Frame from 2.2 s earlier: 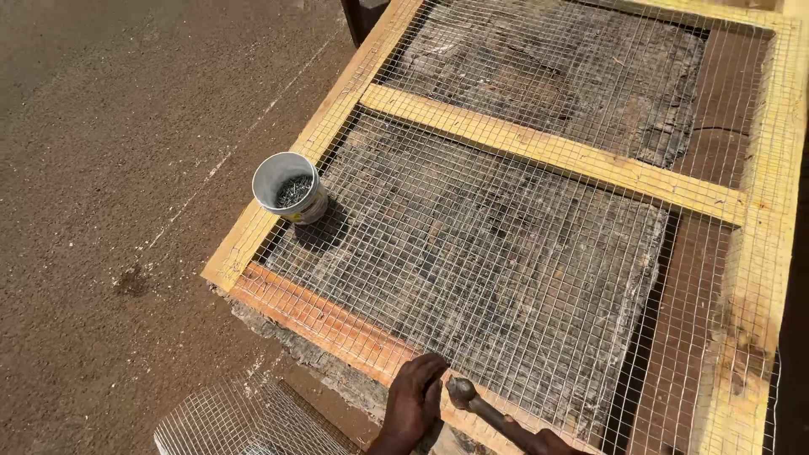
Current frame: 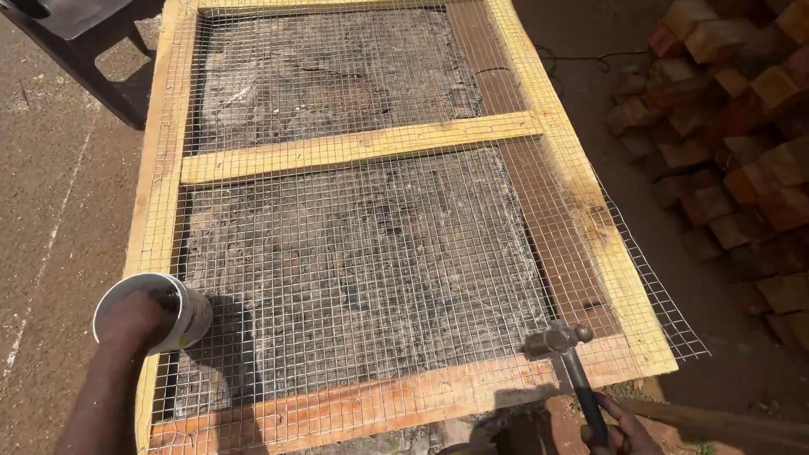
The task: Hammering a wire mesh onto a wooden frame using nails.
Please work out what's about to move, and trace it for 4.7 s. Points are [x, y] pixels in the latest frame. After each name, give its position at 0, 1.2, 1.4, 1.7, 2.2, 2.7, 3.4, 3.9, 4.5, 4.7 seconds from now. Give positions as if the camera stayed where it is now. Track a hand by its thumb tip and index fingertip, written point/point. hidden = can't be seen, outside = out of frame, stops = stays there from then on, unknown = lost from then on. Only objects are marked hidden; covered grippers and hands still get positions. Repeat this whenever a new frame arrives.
ball-peen hammer: [573, 369] [633, 383] [630, 373] [632, 360] [609, 362] [558, 355] [576, 352] [591, 349] [595, 357] [593, 358]
small metal nail: hidden hidden hidden hidden [528, 389] [516, 377] [531, 379] [534, 378] stops
left hand: [174, 315]/[175, 302] [107, 336]/[107, 325] [157, 325]/[150, 314] [475, 376]/[470, 355] [527, 392]/[522, 387] [514, 380]/[514, 370] [529, 381]/[526, 378] [530, 382]/[528, 381] stops
right hand: [611, 420]/[598, 399] [649, 432]/[656, 407] [673, 436]/[653, 398] [654, 410]/[656, 380] [630, 420]/[635, 392] [585, 399]/[578, 386] [608, 395]/[594, 387] [620, 391]/[617, 391] [626, 401]/[623, 398] [624, 402]/[622, 400]

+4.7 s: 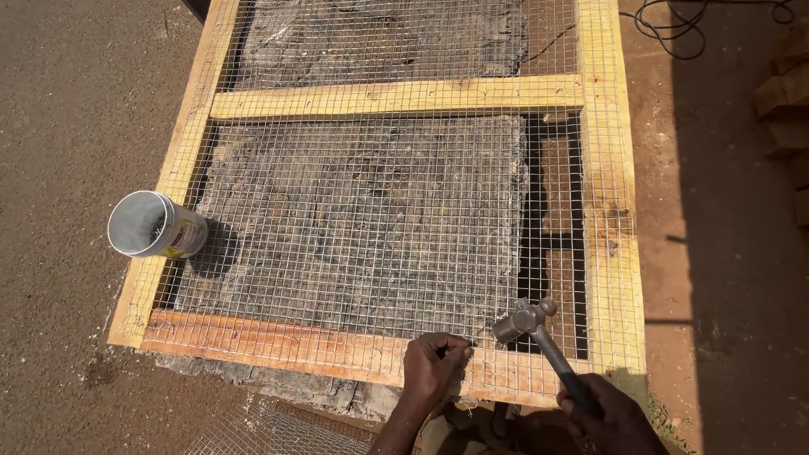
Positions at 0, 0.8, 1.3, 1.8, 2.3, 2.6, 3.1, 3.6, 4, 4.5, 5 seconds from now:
ball-peen hammer: [550, 348] [540, 348] [530, 344] [522, 338] [513, 343] [513, 340] [512, 341] [513, 335] [520, 330] [515, 335] [497, 361]
left hand: [467, 350]/[467, 348] [469, 354]/[470, 349] [464, 353]/[468, 349] [460, 353]/[463, 333] [462, 352]/[461, 343] [463, 353]/[455, 335] [465, 353]/[455, 335] [458, 354]/[450, 335] [448, 351]/[443, 328] [443, 353]/[444, 335] [442, 353]/[446, 337]
right hand: [560, 398]/[566, 396] [557, 402]/[560, 393] [556, 395]/[556, 359] [550, 380]/[546, 341] [546, 375]/[527, 344] [540, 372]/[533, 342] [537, 373]/[523, 340] [543, 371]/[526, 340] [539, 363]/[534, 334] [547, 375]/[531, 349] [537, 402]/[517, 369]

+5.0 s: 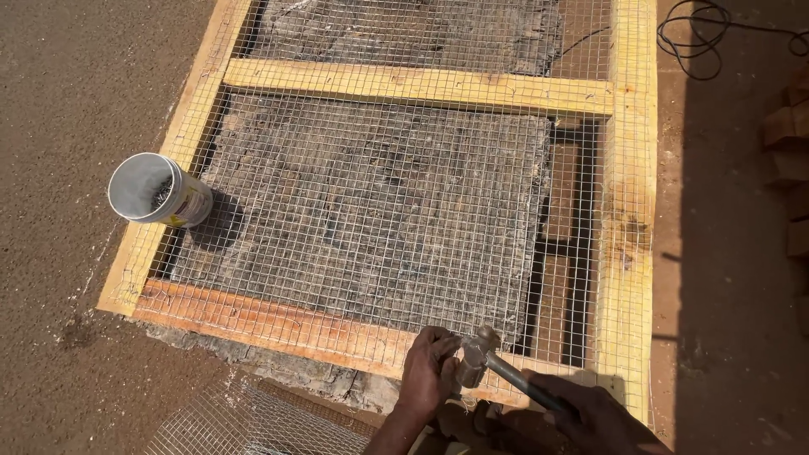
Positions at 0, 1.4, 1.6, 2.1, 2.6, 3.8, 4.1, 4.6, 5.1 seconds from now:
ball-peen hammer: [508, 372] [525, 336] [528, 317] [525, 337] [528, 344] [536, 328] [521, 357] [525, 350] [526, 335]
left hand: [452, 357]/[457, 341] [455, 364]/[453, 323] [460, 368]/[455, 324] [475, 356]/[473, 354] [475, 357]/[468, 349] [460, 365]/[456, 335] [453, 366]/[451, 332] stops
right hand: [547, 417]/[527, 382] [562, 376]/[544, 340] [556, 366]/[539, 323] [560, 377]/[542, 335] [560, 380]/[548, 351] [560, 374]/[549, 338] [549, 395]/[538, 361] [559, 396]/[548, 363] [558, 383]/[544, 342]

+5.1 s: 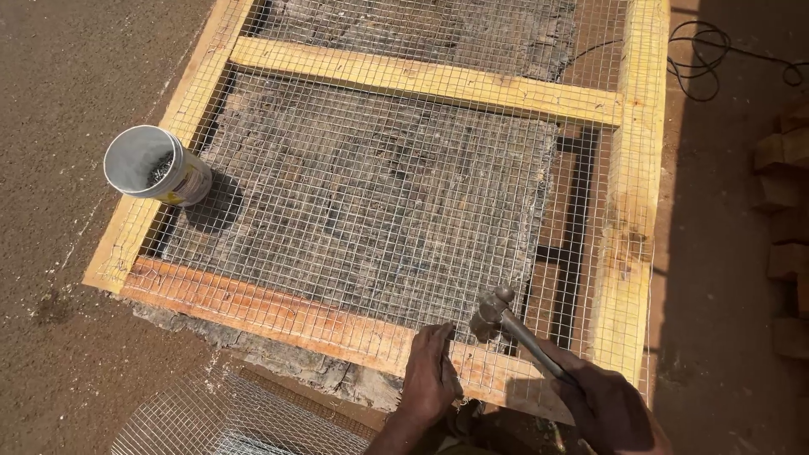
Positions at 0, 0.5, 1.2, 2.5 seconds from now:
ball-peen hammer: [523, 336] [529, 331] [509, 358] [534, 320]
right hand: [552, 385]/[540, 345] [559, 385]/[547, 350] [552, 390]/[533, 360] [554, 361]/[547, 334]

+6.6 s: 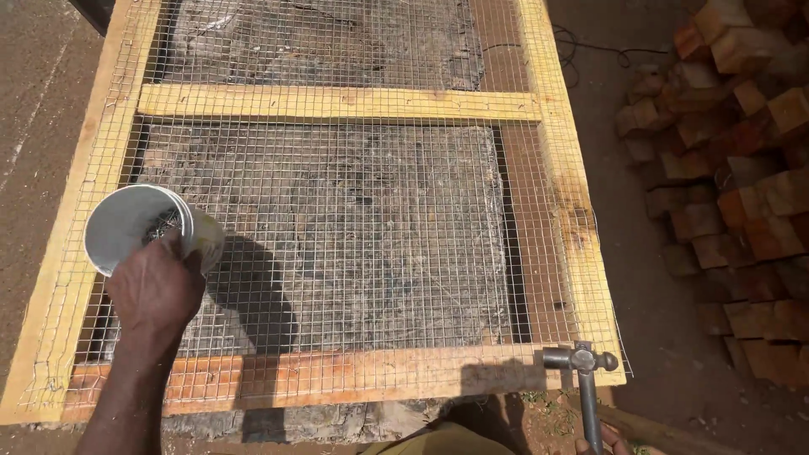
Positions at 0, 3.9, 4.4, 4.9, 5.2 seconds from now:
ball-peen hammer: [587, 393] hidden hidden [680, 402] [684, 407]
white plastic tub of nails: [153, 233] [390, 281] stops
left hand: [194, 258]/[186, 244] [477, 316]/[443, 253] [351, 234]/[344, 232] [332, 274]/[325, 268] [326, 268]/[322, 265]

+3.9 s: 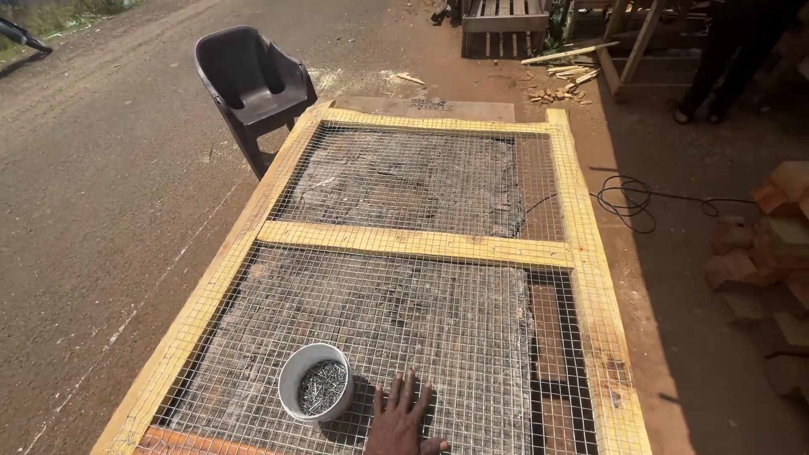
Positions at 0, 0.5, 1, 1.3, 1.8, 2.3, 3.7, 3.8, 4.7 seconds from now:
small metal nail: hidden hidden hidden hidden hidden [279, 380] outside outside outside
left hand: [447, 444]/[427, 372] [338, 339]/[336, 337] [330, 371]/[327, 364] [327, 365]/[326, 361] [316, 349]/[315, 348] [274, 386]/[272, 368] outside outside outside

